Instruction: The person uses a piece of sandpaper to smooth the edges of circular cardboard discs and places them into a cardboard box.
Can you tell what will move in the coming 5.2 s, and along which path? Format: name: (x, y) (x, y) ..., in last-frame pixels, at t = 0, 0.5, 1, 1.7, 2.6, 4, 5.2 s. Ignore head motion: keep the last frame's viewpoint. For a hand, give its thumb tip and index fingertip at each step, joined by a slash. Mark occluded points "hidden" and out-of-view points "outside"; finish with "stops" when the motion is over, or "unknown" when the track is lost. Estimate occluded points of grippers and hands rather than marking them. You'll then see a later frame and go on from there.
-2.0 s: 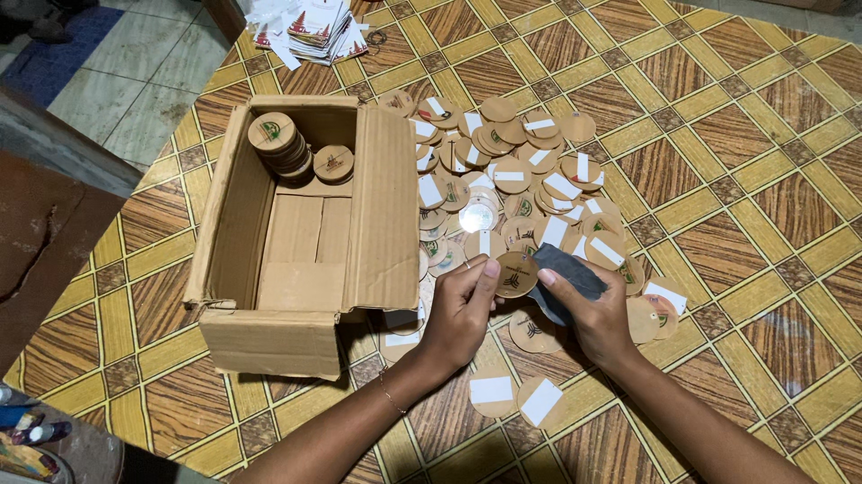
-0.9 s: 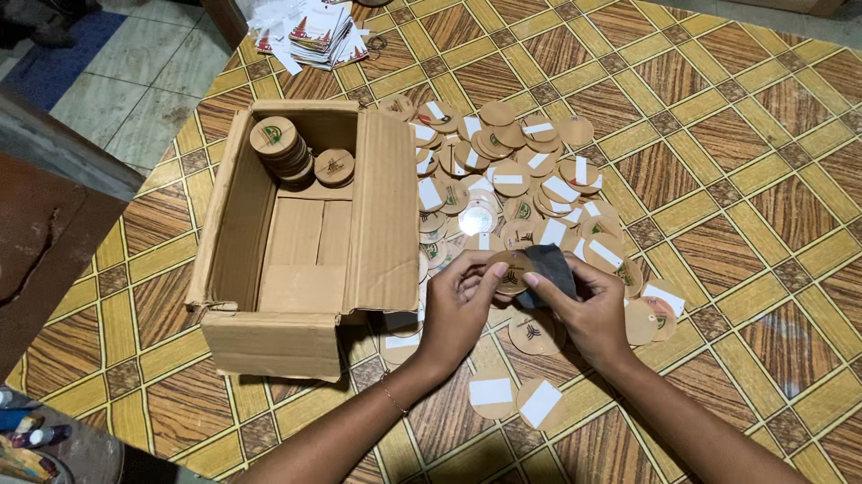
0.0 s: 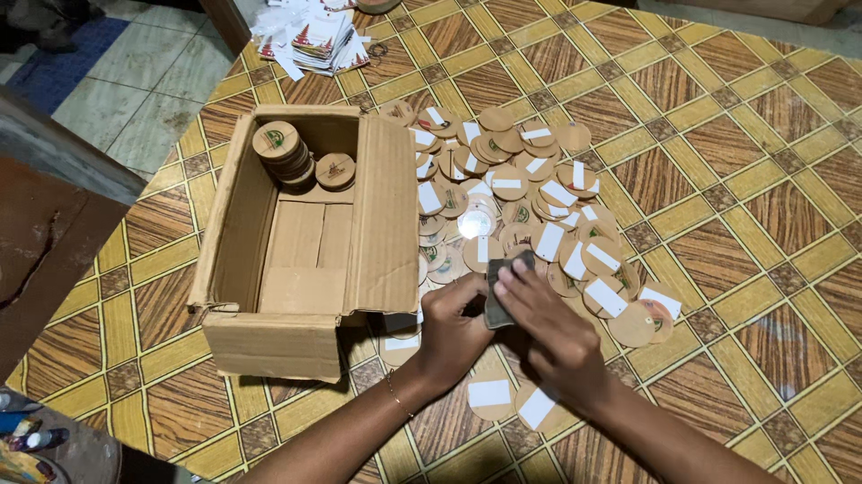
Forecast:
dark gray sandpaper: (501, 292) (500, 289) (517, 278) (517, 280) (499, 263) (530, 262) (534, 263)
cardboard disc with dark logo: (497, 280) (494, 283) (492, 286) (494, 284) (488, 285) (340, 153) hidden
left hand: (503, 300)/(492, 307) (500, 295)/(500, 296) (508, 285)/(499, 291) (500, 292)/(493, 297) (506, 284)/(487, 291) (304, 137)/(313, 125) (337, 173)/(329, 159)
right hand: (518, 322)/(505, 291) (524, 314)/(510, 288) (529, 296)/(523, 254) (530, 303)/(529, 265) (527, 300)/(506, 262) (550, 283)/(532, 242) (554, 288)/(532, 244)

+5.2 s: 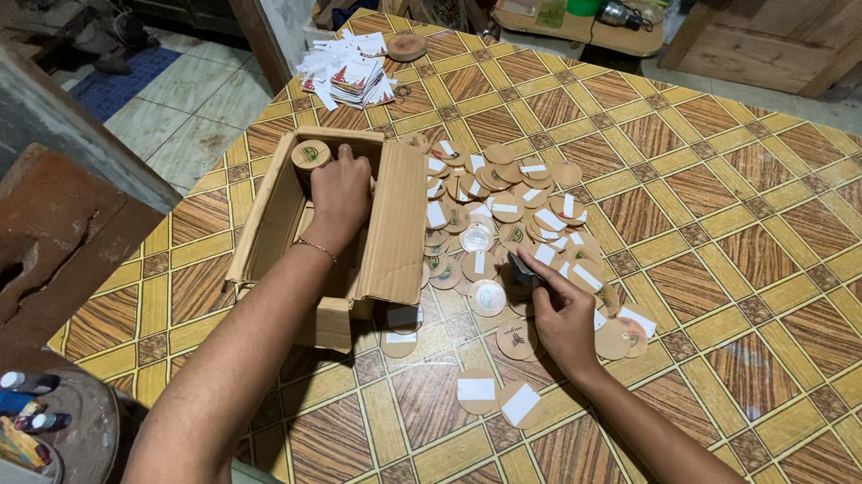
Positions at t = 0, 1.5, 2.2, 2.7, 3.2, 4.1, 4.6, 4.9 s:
dark gray sandpaper: (524, 272) (471, 346) (469, 348) (473, 347) (514, 317) (546, 270) (490, 316) (482, 335)
left hand: (361, 188)/(355, 176) (498, 213)/(489, 185) (523, 240)/(519, 222) (520, 262)/(523, 212) (501, 244)/(505, 235) (508, 284)/(501, 266) (493, 305)/(509, 291) (503, 301)/(505, 294)
right hand: (540, 296)/(523, 255) (495, 340)/(474, 328) (486, 342)/(464, 332) (491, 340)/(468, 331) (523, 311)/(504, 298) (528, 275)/(540, 269) (517, 323)/(491, 278) (482, 335)/(480, 298)

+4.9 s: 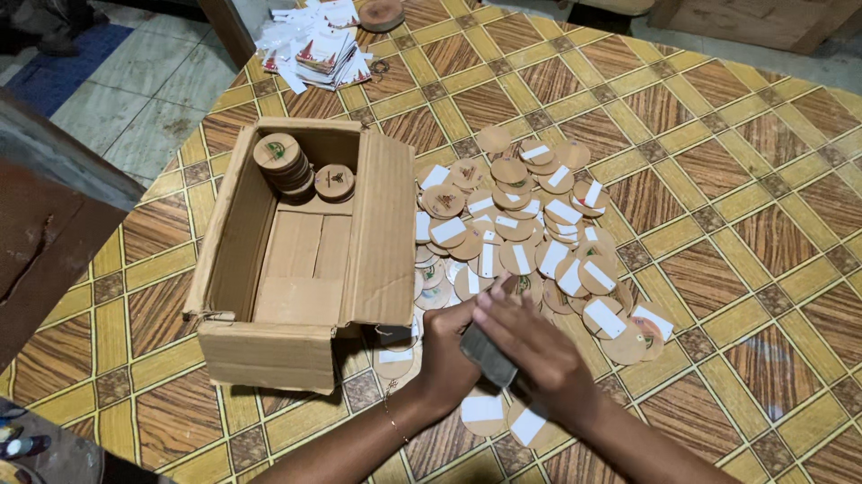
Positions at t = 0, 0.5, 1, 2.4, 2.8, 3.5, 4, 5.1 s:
dark gray sandpaper: (488, 355) (507, 331) (520, 309) (495, 304) (522, 297) (491, 292) (515, 280) (502, 274)
cardboard disc with green logo: hidden hidden (491, 327) (481, 329) (497, 299) (486, 334) (501, 324) (486, 333)
left hand: (509, 317)/(512, 308) (486, 327)/(503, 275) (513, 318)/(517, 322) (496, 324)/(485, 347) (506, 305)/(507, 274) (500, 331)/(490, 348) (515, 318)/(526, 295) (497, 333)/(495, 343)
right hand: (487, 352)/(484, 315) (509, 327)/(512, 288) (527, 311)/(523, 266) (516, 327)/(498, 291) (538, 318)/(519, 269) (504, 330)/(497, 297) (529, 320)/(530, 265) (506, 332)/(490, 295)

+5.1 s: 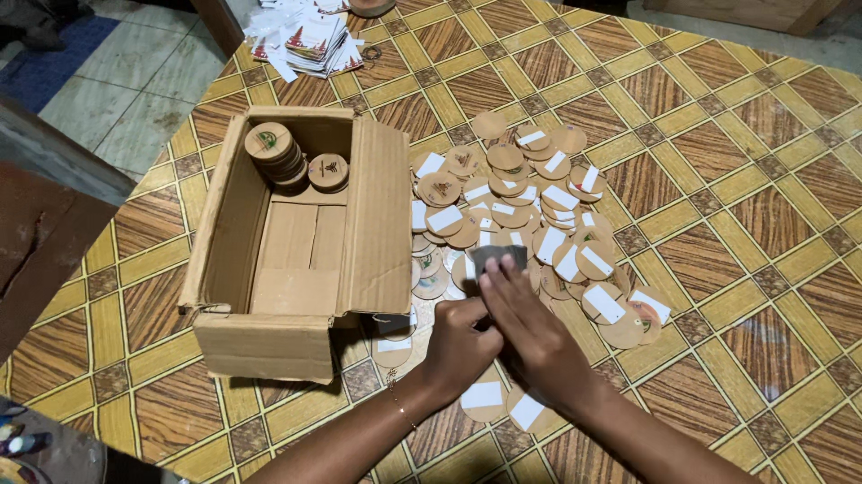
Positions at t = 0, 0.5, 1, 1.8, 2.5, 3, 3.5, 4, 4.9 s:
dark gray sandpaper: (498, 262) (494, 251) (498, 254) (499, 258) (505, 267) (504, 254) stops
cardboard disc with green logo: (483, 321) (491, 310) (492, 310) (490, 286) (488, 267) (479, 310) (490, 267) (476, 257) (463, 262)
left hand: (495, 321)/(493, 331) (503, 303)/(517, 292) (508, 306)/(513, 291) (498, 316)/(495, 330) (496, 275)/(492, 252) (503, 296)/(509, 314) (502, 279)/(500, 259) (480, 260)/(495, 271) (471, 262)/(482, 270)
right hand: (503, 320)/(487, 283) (521, 301)/(506, 254) (533, 319)/(514, 254) (512, 319)/(484, 280) (521, 305)/(505, 250) (505, 315)/(484, 272) (517, 305)/(507, 249) (534, 321)/(499, 260) (520, 312)/(484, 267)

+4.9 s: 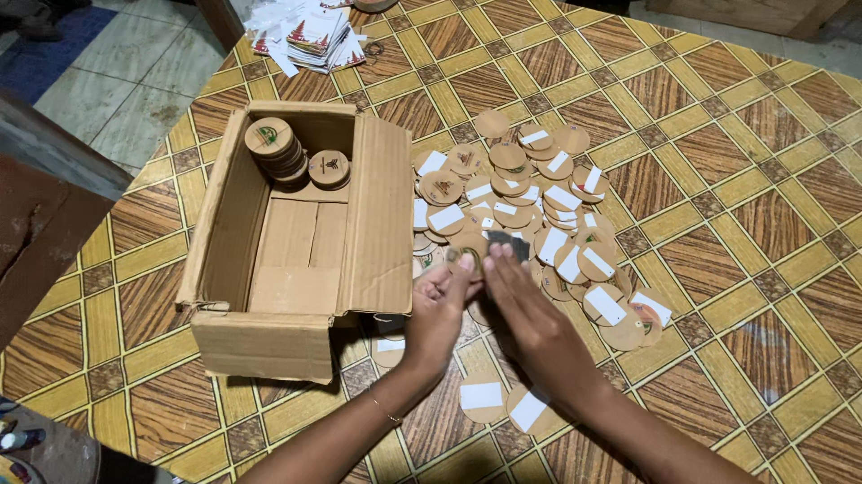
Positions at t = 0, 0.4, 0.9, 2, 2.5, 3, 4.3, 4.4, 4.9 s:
dark gray sandpaper: (508, 247) (512, 241) (520, 250) (534, 271) (557, 277) (514, 273) (514, 278) (517, 271) (502, 315)
cardboard disc with green logo: (466, 261) (488, 276) (478, 305) (496, 273) (498, 274) (496, 280) (495, 285) (505, 281) (501, 274)
left hand: (473, 261)/(485, 269) (495, 284)/(491, 309) (500, 292)/(487, 324) (500, 274)/(497, 270) (501, 277)/(496, 260) (504, 290)/(495, 294) (506, 292)/(491, 308) (515, 293)/(500, 307) (509, 303)/(520, 271)
right hand: (522, 312)/(488, 266) (528, 312)/(504, 260) (506, 314)/(499, 275) (527, 272)/(530, 240) (539, 271)/(539, 253) (525, 298)/(515, 248) (540, 321)/(526, 256) (526, 313)/(529, 257) (532, 344)/(503, 292)

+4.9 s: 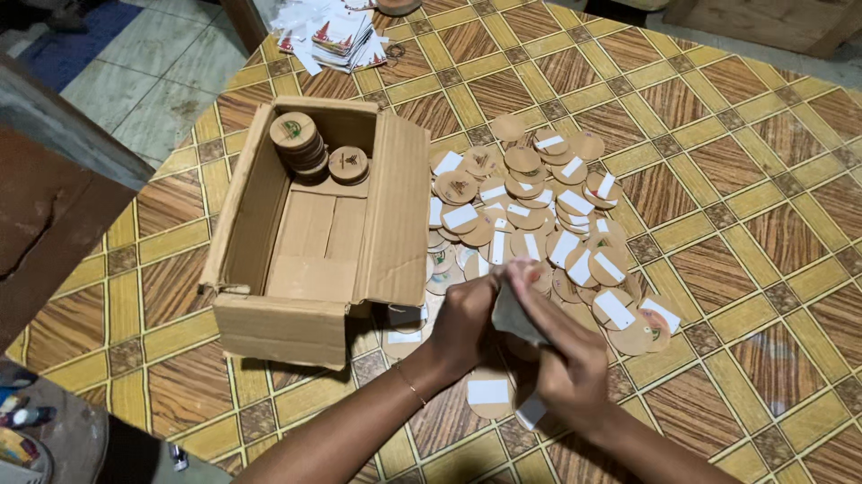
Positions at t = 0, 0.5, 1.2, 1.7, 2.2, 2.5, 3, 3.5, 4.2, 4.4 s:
dark gray sandpaper: (516, 309) (562, 265) (555, 271) (555, 270) (537, 287) (489, 351) (493, 353) (571, 289) (567, 261) (554, 267)
cardboard disc with green logo: (519, 266) (517, 249) (294, 123) stops
cardboard disc with brown logo: (457, 187) (457, 187) (457, 187) (457, 187) (457, 187) (472, 190) (503, 197) (543, 207) (536, 270) (524, 264)
left hand: (523, 300)/(535, 268) (512, 243)/(525, 223) (290, 115)/(284, 95) (314, 135)/(288, 125) (419, 131)/(410, 109) (476, 181)/(477, 180) (474, 200)/(472, 180) (536, 240)/(551, 194) (535, 274)/(540, 267) (526, 272)/(529, 265)
right hand: (545, 339)/(519, 287) (573, 279)/(567, 248) (573, 278)/(562, 247) (572, 277)/(559, 247) (543, 298)/(533, 265) (503, 346)/(485, 341) (506, 344)/(488, 342) (562, 291)/(565, 279) (583, 253)/(574, 256) (568, 254)/(556, 254)

